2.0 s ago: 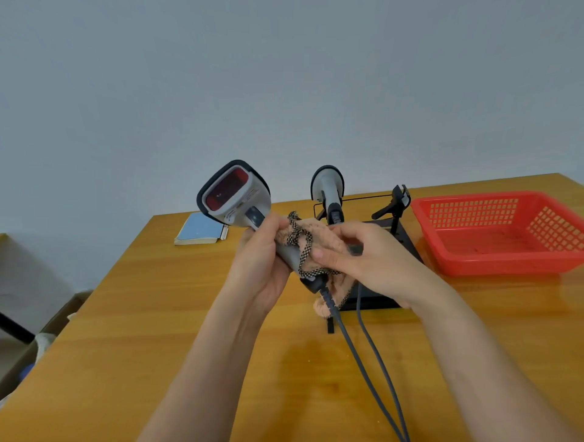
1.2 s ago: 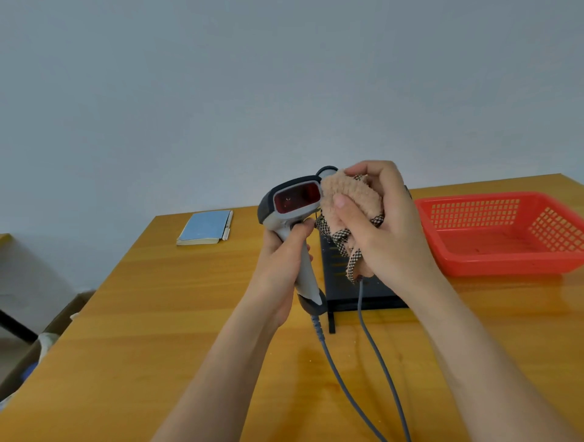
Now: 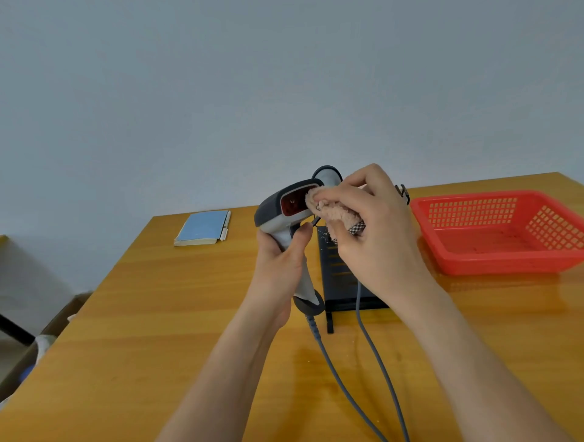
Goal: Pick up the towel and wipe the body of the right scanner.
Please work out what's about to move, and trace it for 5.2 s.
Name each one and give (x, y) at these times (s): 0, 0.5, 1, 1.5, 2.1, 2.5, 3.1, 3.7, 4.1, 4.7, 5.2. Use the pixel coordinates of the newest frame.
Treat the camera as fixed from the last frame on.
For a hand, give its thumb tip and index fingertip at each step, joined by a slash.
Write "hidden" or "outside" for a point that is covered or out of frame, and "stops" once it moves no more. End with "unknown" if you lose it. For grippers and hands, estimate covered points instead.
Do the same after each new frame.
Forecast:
pink towel with checkered trim: (339, 214) (343, 208) (344, 203) (359, 202) (347, 212) (331, 216) (337, 216) (336, 216) (340, 207) (342, 206) (349, 209)
right hand: (332, 216)/(319, 193) (333, 209)/(326, 188) (332, 203)/(327, 178) (349, 202)/(338, 179) (346, 215)/(324, 194) (329, 222)/(309, 197) (336, 225)/(315, 202) (337, 228)/(316, 195) (326, 210)/(325, 179) (332, 211)/(321, 180) (347, 222)/(326, 194)

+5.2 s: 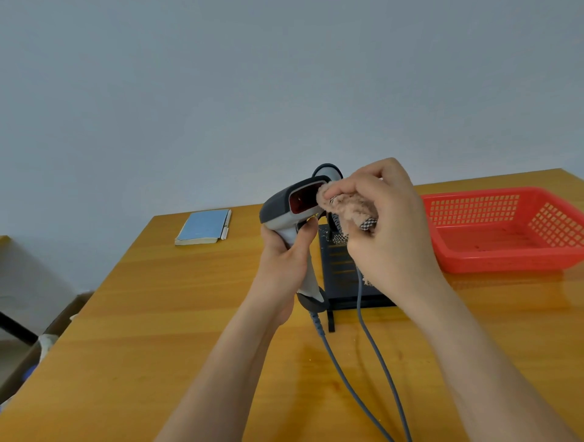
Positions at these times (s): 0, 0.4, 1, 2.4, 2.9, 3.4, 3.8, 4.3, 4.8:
pink towel with checkered trim: (349, 207) (329, 209) (319, 210) (342, 208) (315, 209) (335, 201) (338, 193) (349, 203) (315, 224)
left hand: (313, 216)/(296, 205) (317, 214)/(299, 206) (321, 217)/(302, 207) (316, 221)/(305, 211) (322, 229)/(314, 209) (315, 218)/(308, 207) (313, 215)/(305, 204) (310, 215)/(295, 203) (317, 230)/(302, 213)
right hand: (347, 220)/(326, 192) (326, 214)/(303, 187) (314, 214)/(295, 190) (341, 215)/(320, 197) (308, 215)/(293, 184) (334, 218)/(320, 176) (335, 199)/(327, 160) (355, 217)/(325, 186) (308, 236)/(295, 205)

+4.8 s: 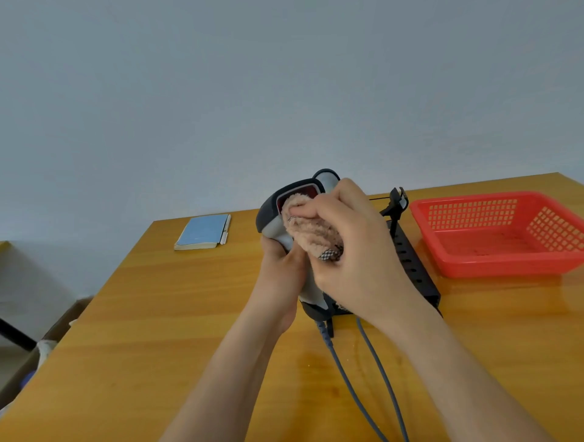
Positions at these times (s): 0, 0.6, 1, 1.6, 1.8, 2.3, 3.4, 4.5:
pink towel with checkered trim: (312, 230) (326, 221) (351, 199) (322, 206) (323, 209) (344, 211) (308, 212) (336, 202)
left hand: (315, 236)/(300, 218) (307, 218)/(297, 205) (306, 222)/(299, 214) (310, 224)/(298, 215) (309, 222)/(291, 211) (306, 211)/(291, 206) (315, 226)/(303, 206) (308, 213)/(297, 198)
right hand: (306, 241)/(292, 210) (324, 228)/(302, 204) (332, 199)/(334, 163) (316, 219)/(321, 191) (314, 220)/(323, 200) (331, 196)/(336, 189) (304, 217)/(287, 182) (333, 219)/(314, 198)

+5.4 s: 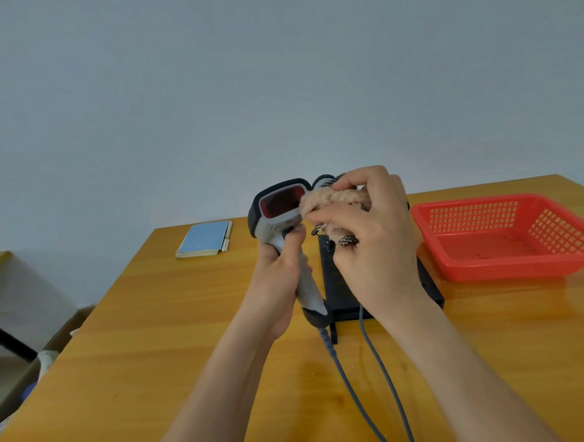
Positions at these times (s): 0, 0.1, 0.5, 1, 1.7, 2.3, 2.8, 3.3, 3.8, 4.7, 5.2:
gray and black barcode scanner: (280, 237) (282, 241) (286, 242) (291, 241) (296, 238) (289, 225) (303, 228) (311, 230) (310, 228) (285, 228) (298, 231)
pink towel with checkered trim: (335, 206) (311, 215) (316, 217) (334, 210) (330, 198) (360, 221) (362, 222) (358, 231) (342, 240) (332, 339) (341, 371)
left hand: (305, 223)/(298, 218) (312, 235)/(307, 221) (313, 242)/(307, 230) (327, 233)/(316, 221) (324, 235)/(312, 221) (315, 217)/(303, 214) (337, 222)/(324, 217) (326, 247)/(333, 227) (319, 265)/(309, 244) (326, 232)/(309, 225) (337, 225)/(328, 224)
right hand: (333, 225)/(312, 209) (309, 234)/(288, 220) (323, 233)/(301, 229) (336, 216)/(310, 186) (332, 221)/(305, 189) (352, 221)/(341, 193) (355, 230)/(350, 205) (364, 240)/(343, 224) (348, 243)/(323, 238) (322, 308)/(317, 300) (332, 252)/(312, 262)

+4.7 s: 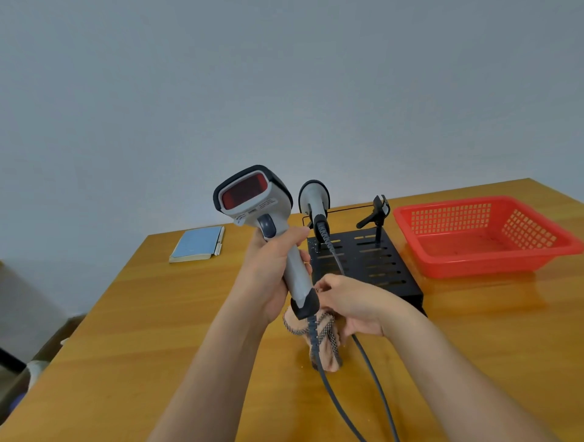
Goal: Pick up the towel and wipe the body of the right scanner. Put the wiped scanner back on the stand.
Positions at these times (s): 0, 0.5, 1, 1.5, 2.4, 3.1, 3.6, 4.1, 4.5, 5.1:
gray and black barcode scanner: (272, 228) (284, 230) (309, 216) (361, 191) (397, 180) (392, 185) (387, 188) (387, 192) (385, 195) (385, 198)
pink towel with checkered trim: (319, 334) (296, 329) stops
left hand: (310, 230)/(295, 225) (319, 224)/(311, 223) (332, 205)/(324, 210) (345, 194)/(350, 200) (391, 230)/(351, 208) (376, 228)/(349, 210) (378, 235)/(365, 217) (385, 234)/(368, 216) (386, 232)/(367, 219) (382, 238)/(372, 222)
right hand: (309, 304)/(305, 297) (316, 250)/(298, 260) (329, 238)/(313, 251) (372, 207)/(360, 207) (400, 192)/(401, 183) (391, 200)/(396, 187) (382, 205)/(393, 193) (382, 204)/(393, 196) (383, 206)/(392, 197) (380, 206)/(397, 203)

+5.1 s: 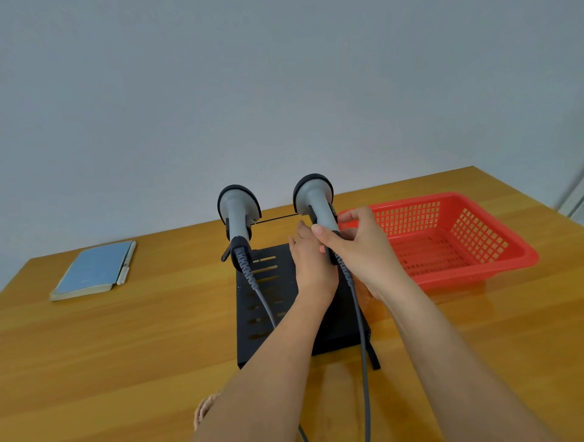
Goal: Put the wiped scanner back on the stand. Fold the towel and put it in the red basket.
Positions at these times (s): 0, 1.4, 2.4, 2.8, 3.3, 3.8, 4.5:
pink towel with checkered trim: (204, 409) (204, 409) (204, 409) outside outside (171, 433) outside
left hand: (324, 251)/(313, 232) (318, 261)/(298, 224) (228, 307)/(233, 296) (209, 394)/(217, 397) (211, 419)/(202, 433) (155, 357)/(179, 357) (150, 341)/(170, 334)
right hand: (313, 223)/(336, 214) (318, 238)/(335, 215) (245, 333)/(236, 320) (227, 426)/(212, 405) (241, 440)/(218, 405) (170, 420)/(202, 349) (193, 375)/(209, 339)

